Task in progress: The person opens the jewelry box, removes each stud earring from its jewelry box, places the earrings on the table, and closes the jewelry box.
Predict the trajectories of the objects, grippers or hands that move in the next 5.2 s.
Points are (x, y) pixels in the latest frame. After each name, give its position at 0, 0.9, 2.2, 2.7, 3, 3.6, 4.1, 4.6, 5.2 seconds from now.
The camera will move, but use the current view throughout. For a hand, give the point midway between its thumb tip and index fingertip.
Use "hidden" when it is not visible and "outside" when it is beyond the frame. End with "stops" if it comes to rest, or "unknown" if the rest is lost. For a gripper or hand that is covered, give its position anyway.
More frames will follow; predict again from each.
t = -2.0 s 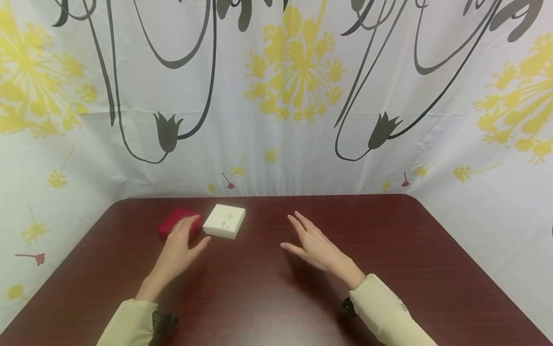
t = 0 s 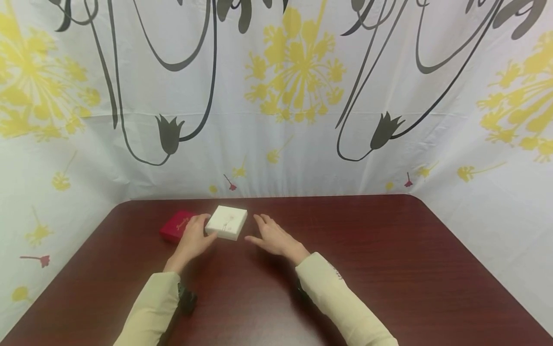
white jewelry box lid with flower print: (226, 219) (230, 219) (230, 219) (234, 222) (237, 223) (243, 229) (249, 232) (256, 238) (262, 245)
white jewelry box base with black insert: (224, 235) (230, 235) (229, 236) (232, 238) (235, 239) (242, 245) (247, 250) (254, 256) (261, 264)
left hand: (218, 225) (228, 227) (226, 227) (230, 229) (233, 229) (239, 233) (245, 237) (250, 241) (256, 248)
right hand: (256, 226) (245, 227) (240, 235) (247, 237) (251, 238) (261, 242) (267, 246) (274, 252) (281, 257)

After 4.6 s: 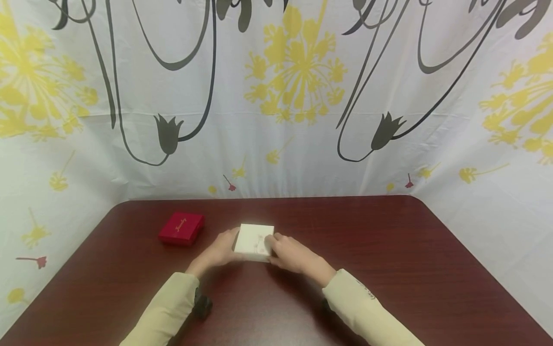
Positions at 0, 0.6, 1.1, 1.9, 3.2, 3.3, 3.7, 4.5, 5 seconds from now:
white jewelry box lid with flower print: (255, 239) (261, 247) (266, 251) (272, 259) (277, 266) stops
white jewelry box base with black insert: (253, 258) (260, 266) (265, 273) (272, 280) (277, 289) stops
left hand: (250, 242) (256, 250) (258, 254) (262, 263) (265, 271) stops
right hand: (274, 253) (280, 259) (285, 263) (291, 270) (298, 278) (298, 277) (296, 272) (285, 270) (286, 272)

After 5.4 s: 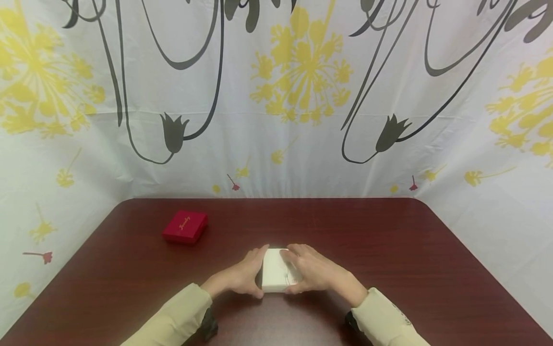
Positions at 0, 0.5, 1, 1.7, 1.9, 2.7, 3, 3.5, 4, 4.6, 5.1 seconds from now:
right hand: (288, 271) (281, 273) (281, 273) (282, 273) (281, 272) (276, 270) (277, 270) (286, 270) (287, 270) (292, 271) (293, 271)

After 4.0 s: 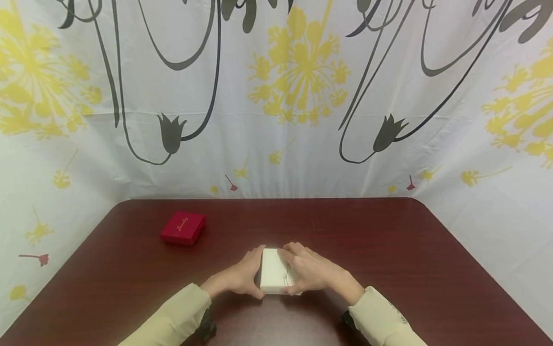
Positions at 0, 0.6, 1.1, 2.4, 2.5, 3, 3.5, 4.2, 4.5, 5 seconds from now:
right hand: (285, 270) (290, 271) (291, 272) (294, 269) stops

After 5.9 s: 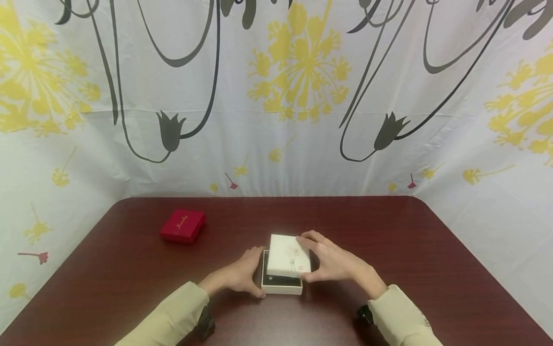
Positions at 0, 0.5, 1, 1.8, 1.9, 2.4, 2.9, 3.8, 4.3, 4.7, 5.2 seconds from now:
white jewelry box lid with flower print: (289, 254) (298, 242) (305, 237) (311, 232) stops
right hand: (304, 257) (312, 245) (318, 241) (325, 236) (326, 236) (326, 238) (324, 238) (324, 237) (326, 231) (323, 231) (315, 237)

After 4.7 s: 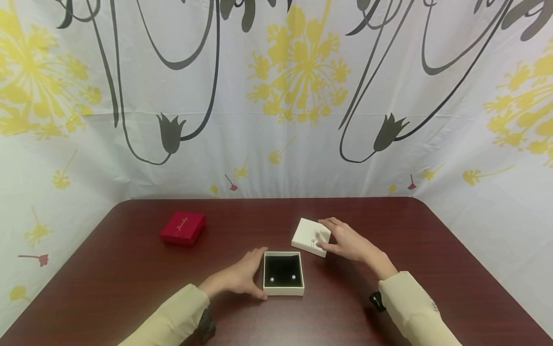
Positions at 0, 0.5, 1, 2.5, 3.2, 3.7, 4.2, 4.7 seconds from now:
right hand: (323, 232) (314, 238) (302, 249) (292, 271) (293, 276) (297, 278) stops

